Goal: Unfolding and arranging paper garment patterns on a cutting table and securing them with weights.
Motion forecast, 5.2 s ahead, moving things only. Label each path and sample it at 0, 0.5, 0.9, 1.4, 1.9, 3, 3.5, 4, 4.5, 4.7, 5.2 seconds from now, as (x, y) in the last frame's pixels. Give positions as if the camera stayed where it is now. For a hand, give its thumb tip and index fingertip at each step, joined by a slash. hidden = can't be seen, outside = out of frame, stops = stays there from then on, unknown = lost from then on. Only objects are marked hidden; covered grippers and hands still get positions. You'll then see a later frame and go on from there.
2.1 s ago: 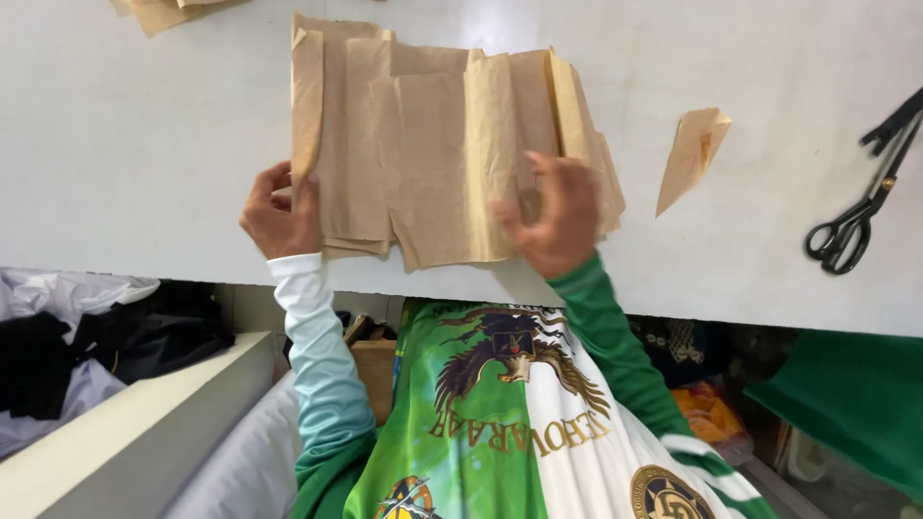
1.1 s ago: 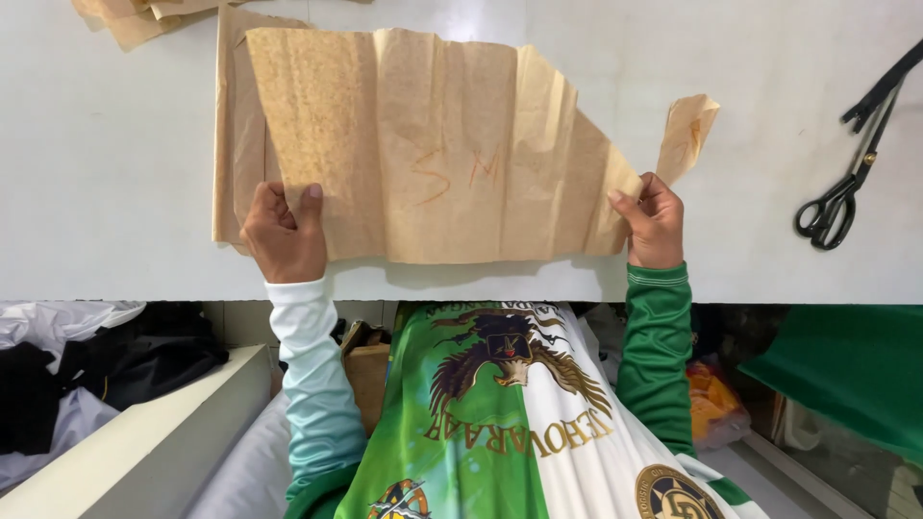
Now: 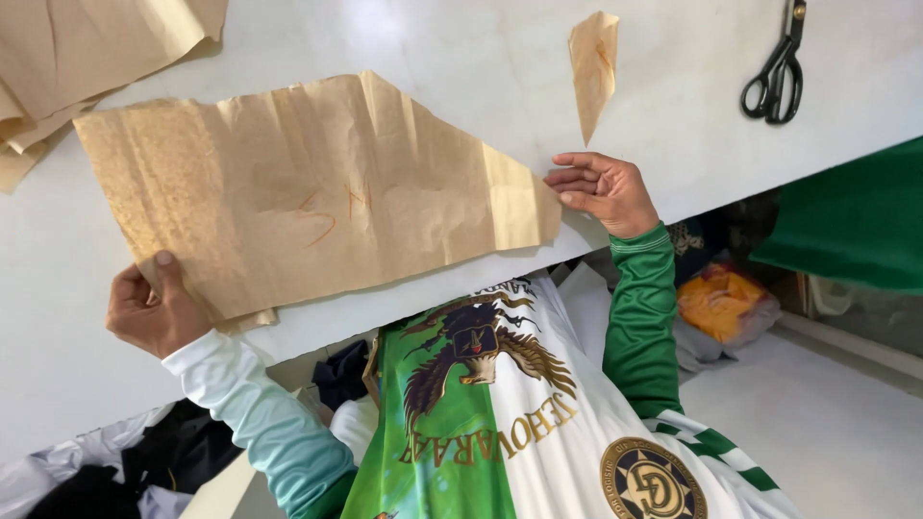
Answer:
wide tapered brown paper pattern marked SM: (317, 195) (326, 188) (320, 176) (339, 166) (493, 114) outside outside outside outside outside outside
left hand: (164, 254)/(164, 268) (208, 254)/(178, 254) (206, 247)/(174, 240) (212, 239)/(175, 227) (265, 106)/(218, 91) outside (646, 16)/outside (776, 10)/outside (744, 46)/outside (740, 54)/outside (747, 79)/outside
right hand: (559, 201)/(556, 161) (558, 194)/(565, 184) (548, 192)/(551, 191) (502, 199)/(521, 180) (663, 188)/(685, 163) (784, 25)/(796, 12) (756, 47)/(771, 23) (758, 53)/(765, 35) (756, 69)/(763, 55) (859, 31)/(861, 25) outside

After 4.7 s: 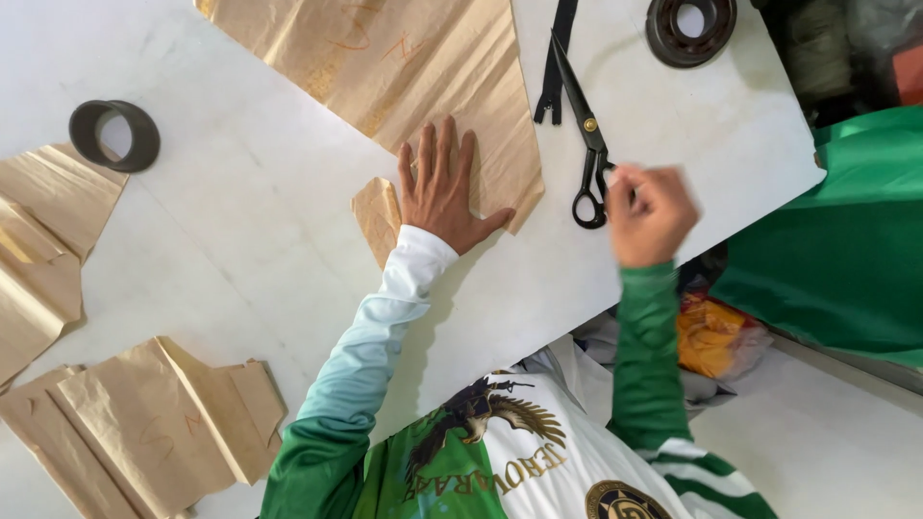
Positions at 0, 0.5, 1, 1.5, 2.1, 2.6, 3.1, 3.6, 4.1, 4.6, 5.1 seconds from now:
small pointed brown paper pattern piece: (376, 216) (376, 216) (376, 216) (376, 216) (376, 216) (376, 216) (376, 216) (383, 226) (398, 221) (508, 111) (515, 108)
dark ball bearing weight: (691, 24) (689, 27) (686, 21) (595, 112) (515, 180) (520, 187) stops
left hand: (513, 216)/(472, 135) (530, 236)/(470, 134) (529, 239)/(470, 133) (529, 240)/(469, 134) (533, 234)/(457, 134) (523, 233)/(458, 134) (460, 292)/(394, 240) (381, 263)/(358, 263) (377, 255)/(367, 267) (382, 248)/(371, 267) (363, 283)/(353, 291)
right hand: (620, 175)/(617, 172) (693, 35)/outside (651, 56)/outside (547, 153)/(608, 70) (493, 212)/(517, 138) (496, 226)/(514, 153) (608, 227)/(637, 197) (457, 249)/(453, 231) (413, 212)/(402, 181) (516, 76)/(534, 55) outside

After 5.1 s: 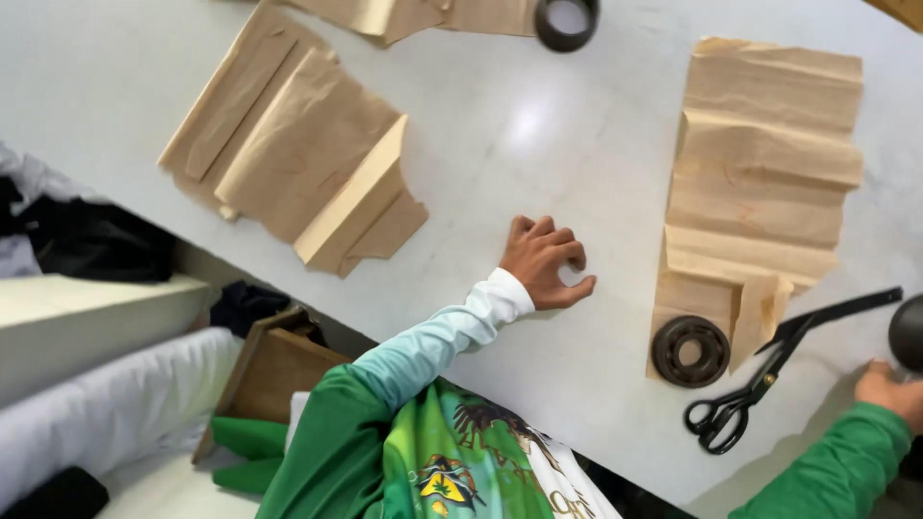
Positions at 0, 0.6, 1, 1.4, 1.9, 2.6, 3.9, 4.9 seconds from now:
narrow-necked brown paper pattern marked SM: (320, 166) (320, 166) (320, 166) (339, 181) (408, 213) (387, 215) (319, 154) (358, 186)
folded brown paper pattern bundle marked LM: (238, 108) (238, 108) (238, 108) (252, 98) (181, 98) (156, 75) stops
left hand: (593, 280)/(572, 272) (558, 311)/(547, 310) (227, 155)/(210, 139) (202, 136)/(194, 134) (96, 103)/(92, 97) (330, 168)/(322, 165) (199, 82)/(195, 91) (487, 295)/(508, 300)
right hand: (881, 356)/outside (621, 266)/(625, 260) (407, 228)/(441, 213) (459, 243)/(478, 241) (502, 279)/(534, 281) (475, 291)/(491, 287) (485, 278)/(513, 279) (523, 315)/(541, 309)

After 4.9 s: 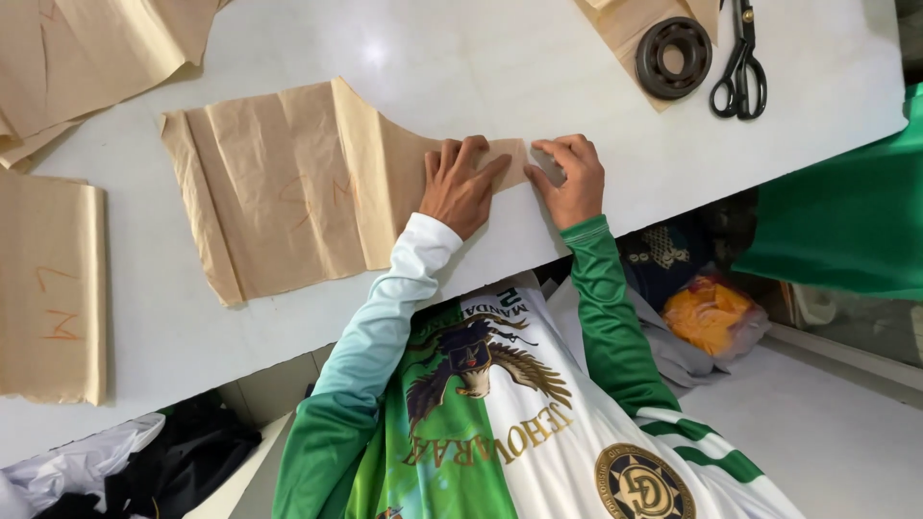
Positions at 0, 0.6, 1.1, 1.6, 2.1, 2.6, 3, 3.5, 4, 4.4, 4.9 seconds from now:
narrow-necked brown paper pattern marked SM: (306, 187) (348, 166) (392, 117) stops
dark metal ring weight: hidden hidden hidden outside outside (823, 58) (601, 217) (553, 210) (574, 202) (556, 203) (540, 197)
left hand: (486, 178)/(505, 165) (511, 177)/(514, 156) (511, 162)/(525, 144) (514, 162)/(527, 143) (516, 157)/(509, 136) (521, 154)/(503, 144) (533, 157)/(539, 155) (526, 155)/(527, 154) (536, 146)/(555, 149) (537, 144)/(543, 149) (520, 144)/(553, 147)
right hand: (527, 164)/(535, 144) (627, 145)/(618, 137) (798, 34)/(798, 24) outside outside (810, 86)/(839, 103) (596, 247)/(601, 240) (532, 244)/(537, 234) (553, 235)/(556, 223) (538, 237)/(542, 228) (518, 230)/(528, 222)

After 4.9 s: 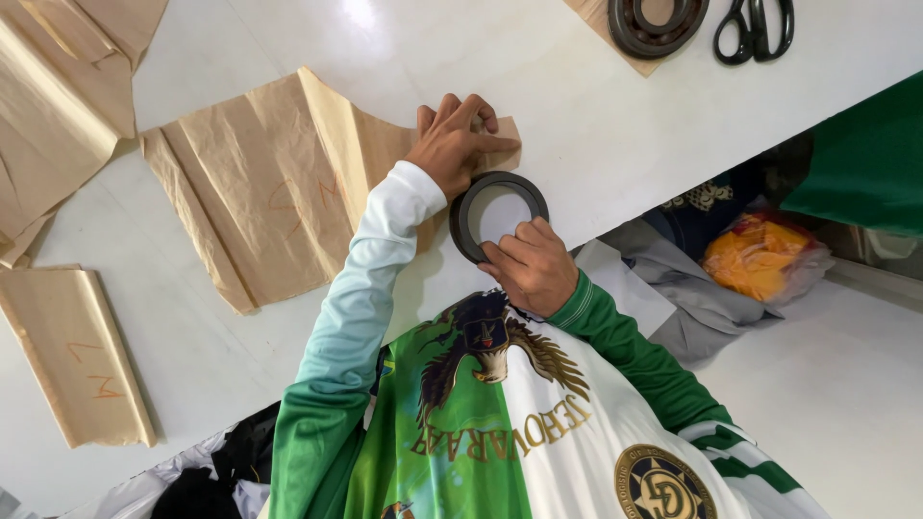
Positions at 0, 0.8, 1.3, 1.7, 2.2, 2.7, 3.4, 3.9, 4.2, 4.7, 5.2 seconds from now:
narrow-necked brown paper pattern marked SM: (281, 187) (281, 187) (281, 187) (281, 187) (281, 187) (284, 217) (287, 218) (302, 200) stops
dark metal ring weight: (499, 218) (506, 205) (517, 195) (519, 194) (522, 195) (526, 194) (529, 185) stops
left hand: (479, 149)/(514, 148) (472, 152)/(513, 147) (485, 162)/(512, 145) (447, 186)/(469, 146) (258, 226)/(248, 213) (203, 281)/(175, 269) (214, 288)/(170, 293) (142, 300)/(145, 301) (122, 312)/(143, 310) (175, 347)/(187, 346) (85, 399)/(30, 405)
right hand: (479, 258)/(489, 248) (483, 244)/(493, 233) (494, 235)/(502, 223) (495, 232)/(494, 223) (485, 243)/(503, 212) (474, 228)/(487, 205) (348, 302)/(349, 287) (345, 326)/(350, 320) (349, 325)/(362, 321) (365, 342)/(365, 341) (283, 417)/(278, 401)

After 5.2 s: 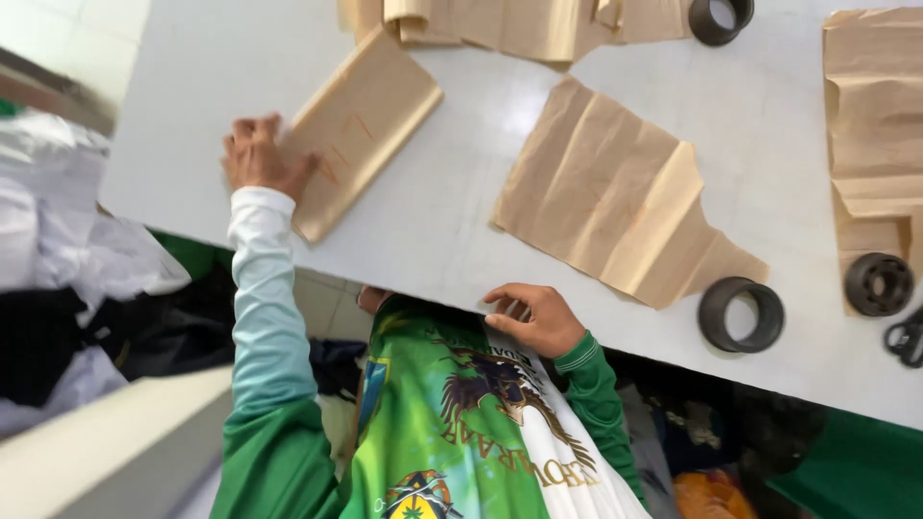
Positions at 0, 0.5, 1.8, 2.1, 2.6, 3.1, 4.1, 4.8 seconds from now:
folded brown paper pattern bundle marked LM: (353, 133) (340, 122) (385, 152) (351, 136) (326, 120) (311, 125) (321, 138) (276, 91)
left hand: (317, 161)/(279, 123) outside (309, 151)/(314, 134) (252, 122)/(256, 101) (258, 144)/(262, 105) (196, 115)/(198, 78) (250, 110)/(219, 25) outside
right hand: (490, 317)/(487, 302) (412, 195)/(411, 197) (397, 177)/(393, 190) (427, 201)/(435, 201) (345, 101)/(428, 77) (439, 150)/(460, 132) (435, 144)/(444, 131) (430, 167)/(463, 156)

